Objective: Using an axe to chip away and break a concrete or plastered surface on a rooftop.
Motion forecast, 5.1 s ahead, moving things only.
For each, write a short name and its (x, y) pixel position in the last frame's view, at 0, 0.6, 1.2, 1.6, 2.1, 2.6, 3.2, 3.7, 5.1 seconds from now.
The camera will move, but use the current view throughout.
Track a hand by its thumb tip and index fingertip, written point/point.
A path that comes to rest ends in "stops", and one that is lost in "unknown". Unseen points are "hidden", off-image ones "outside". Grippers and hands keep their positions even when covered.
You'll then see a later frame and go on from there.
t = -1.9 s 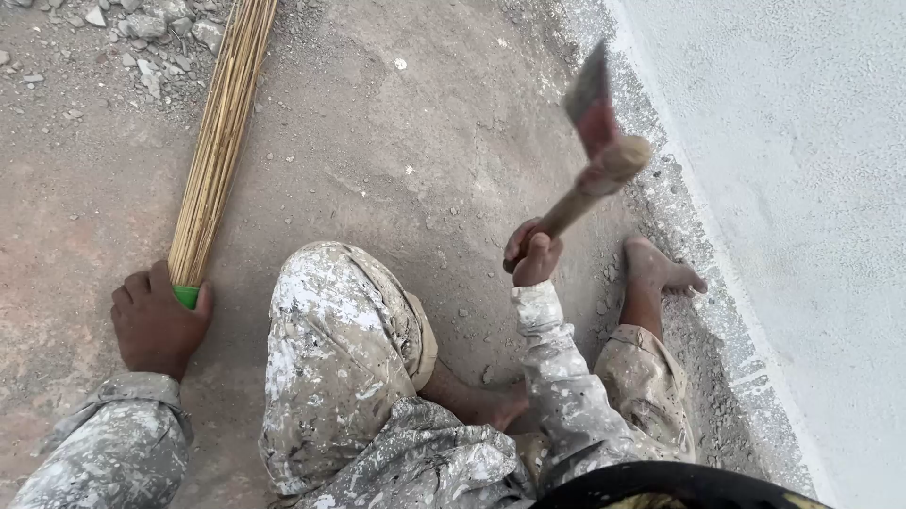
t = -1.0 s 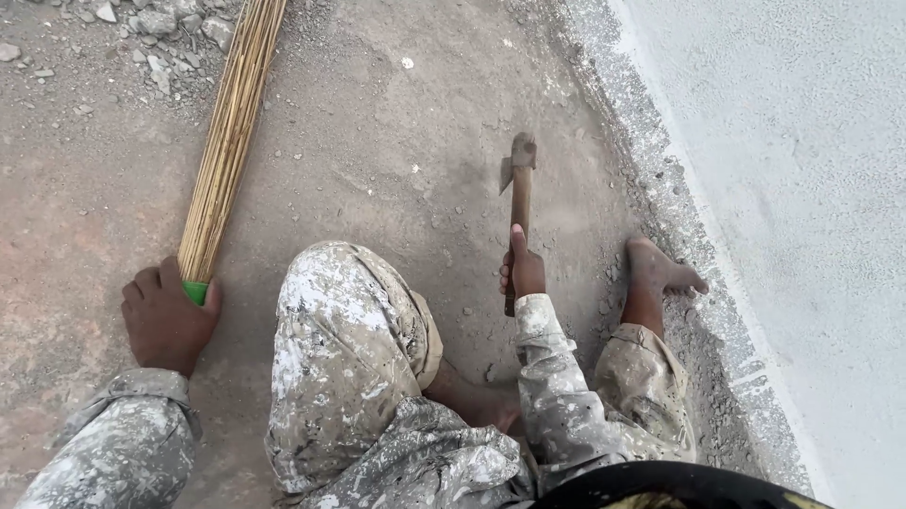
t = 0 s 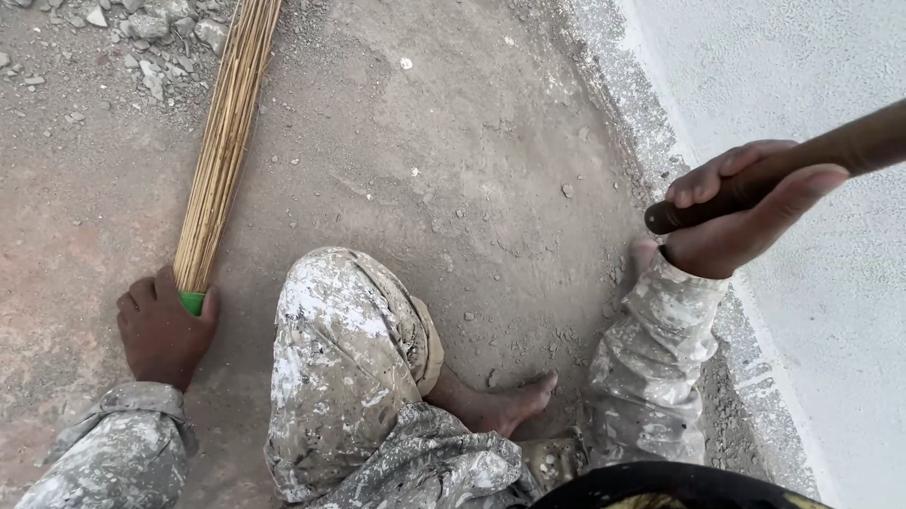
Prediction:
axe with wooden handle and red head: (835, 153) (577, 149) (514, 210) (841, 153) (561, 156) (484, 192) (826, 206) (771, 101) (534, 147)
left hand: (213, 295)/(163, 269) (210, 300)/(160, 273) (209, 303)/(159, 279) (204, 305)/(156, 280) (205, 307)/(154, 281) (208, 301)/(162, 276) (204, 308)/(155, 283) stops
right hand: (824, 194)/(737, 177) (570, 201)/(543, 232) (506, 227)/(494, 260) (865, 176)/(781, 124) (551, 207)/(525, 240) (477, 224)/(474, 259) (727, 222)/(661, 158) (704, 181)/(633, 190) (525, 207)/(511, 244)

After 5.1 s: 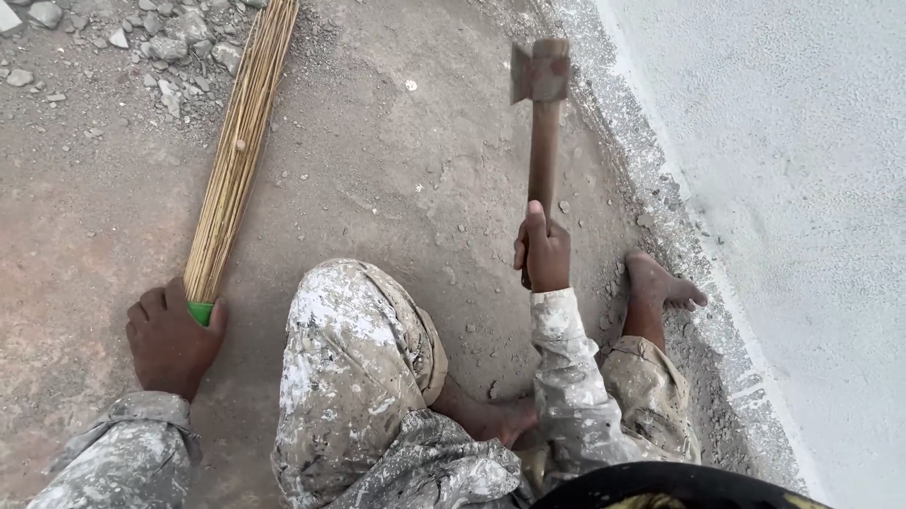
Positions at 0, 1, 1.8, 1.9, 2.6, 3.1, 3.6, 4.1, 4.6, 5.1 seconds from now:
axe with wooden handle and red head: (544, 148) (847, 207) (803, 228) (708, 241) (811, 202) (624, 118) (440, 207) (835, 122) (589, 125) (491, 175)
right hand: (536, 206)/(522, 242) (868, 254)/(761, 168) (770, 257)/(687, 181) (586, 262)/(542, 232) (784, 242)/(705, 159) (595, 190)/(553, 213) (442, 240)/(443, 271) (835, 176)/(741, 94) (572, 185)/(539, 219) (479, 210)/(471, 244)

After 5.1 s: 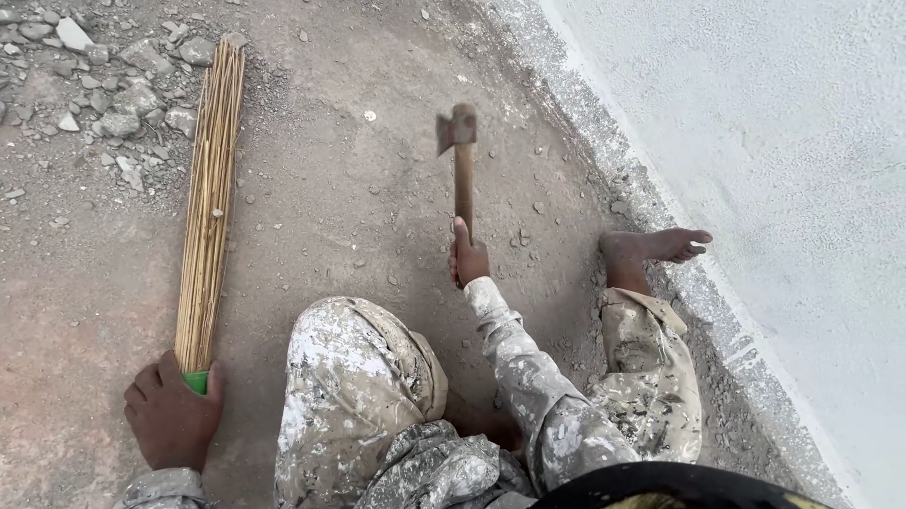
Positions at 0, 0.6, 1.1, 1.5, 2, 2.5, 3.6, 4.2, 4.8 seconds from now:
axe with wooden handle and red head: (463, 184) (791, 114) (549, 102) (539, 107) (712, 33) (436, 185) (779, 42) (491, 88) (425, 213)
straw broom with green handle: (208, 215) (205, 213) (207, 217) (207, 224) (204, 221) (204, 230) (197, 221) (200, 228) (202, 236)
left hand: (218, 373)/(166, 357) (214, 374)/(165, 366) (215, 377)/(164, 360) (213, 382)/(162, 364) (210, 382)/(158, 366) (210, 387)/(158, 372) (205, 381)/(152, 366) (208, 384)/(155, 365) (205, 388)/(155, 373)
right hand: (457, 220)/(455, 255) (732, 145)/(670, 92) (542, 164)/(520, 193) (498, 164)/(478, 186) (661, 97)/(604, 89) (438, 226)/(438, 264) (753, 104)/(654, 62) (481, 176)/(462, 208) (421, 241)/(427, 271)

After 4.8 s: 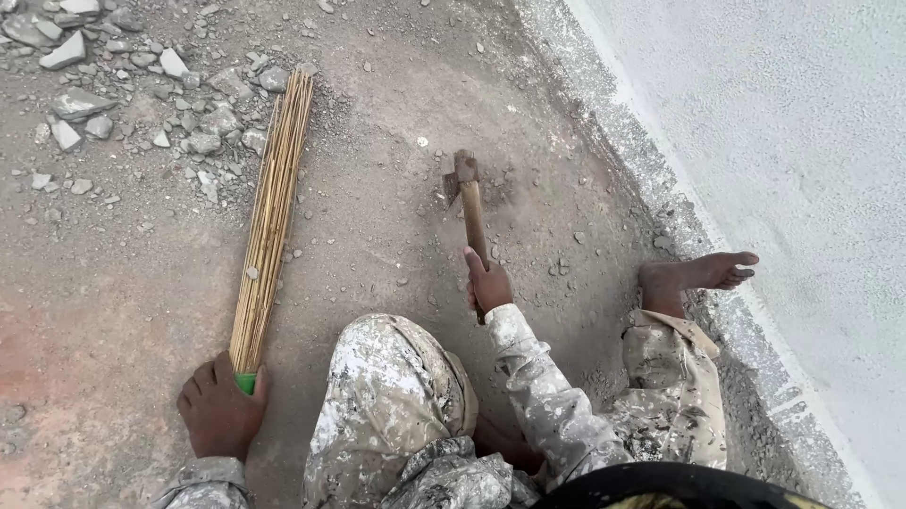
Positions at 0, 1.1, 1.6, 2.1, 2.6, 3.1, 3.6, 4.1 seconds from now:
axe with wooden handle and red head: (473, 223) (770, 80) (451, 209) (611, 105) (656, 71) (471, 219) (581, 184) (605, 125)
straw broom with green handle: (270, 233) (262, 221) (262, 223) (265, 225) (263, 223) (260, 220) stops
left hand: (262, 373)/(221, 355) (255, 366)/(214, 348) (257, 364)/(214, 347) (259, 365)/(217, 349) (257, 364)/(213, 346) (253, 360)/(211, 343) (249, 364)/(206, 344) (246, 362)/(203, 340)
right hand: (467, 250)/(471, 279) (710, 122)/(654, 105) (451, 256)/(461, 286) (518, 159)/(495, 151) (622, 135)/(572, 149) (471, 257)/(472, 294) (519, 239)/(490, 229) (576, 205)/(534, 218)

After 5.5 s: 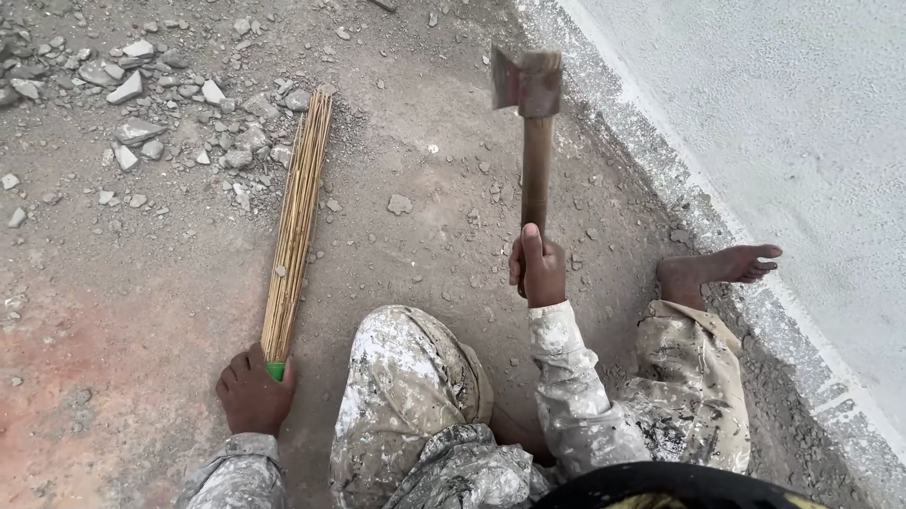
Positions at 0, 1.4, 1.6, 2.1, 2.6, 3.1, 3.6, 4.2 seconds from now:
axe with wooden handle and red head: (537, 158) (472, 202) (527, 106) (406, 208) (446, 214) (446, 207) (399, 217) (397, 220)
straw broom with green handle: (294, 238) (286, 231) (280, 232) (266, 222) (269, 220) (267, 222) (267, 221) (262, 213)
left hand: (290, 364)/(253, 345) (280, 360)/(243, 342) (276, 358)/(238, 343) (262, 354)/(225, 338) (266, 354)/(227, 337) (264, 356)/(226, 340) (261, 353)/(220, 337) (256, 346)/(218, 330)
right hand: (532, 227)/(516, 260) (476, 251)/(479, 285) (503, 177)/(499, 191) (412, 243)/(431, 250) (446, 248)/(461, 250) (441, 245)/(457, 243) (427, 250)/(445, 246) (426, 254)/(445, 249)

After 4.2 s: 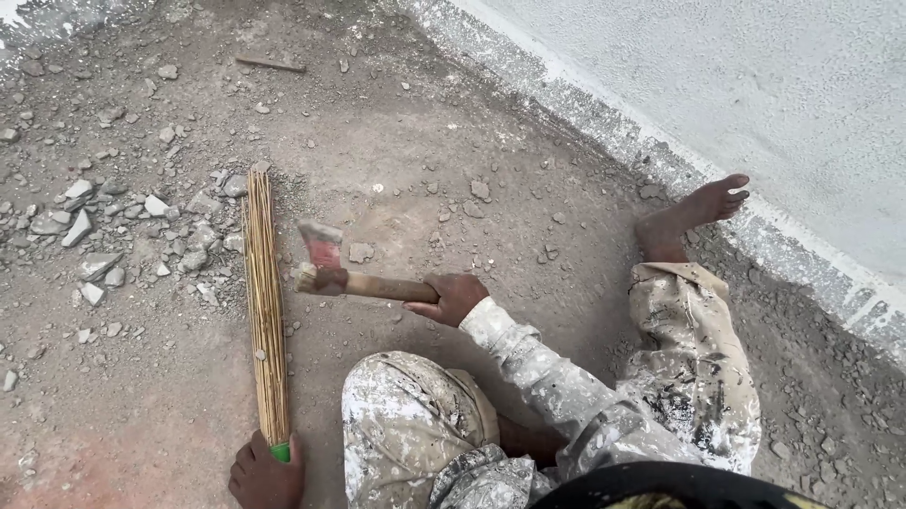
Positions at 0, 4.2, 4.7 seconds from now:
axe with wooden handle and red head: (371, 286) (876, 408) (848, 391)
right hand: (407, 308)/(429, 295) (821, 427)/(762, 428) (801, 408)/(748, 414)

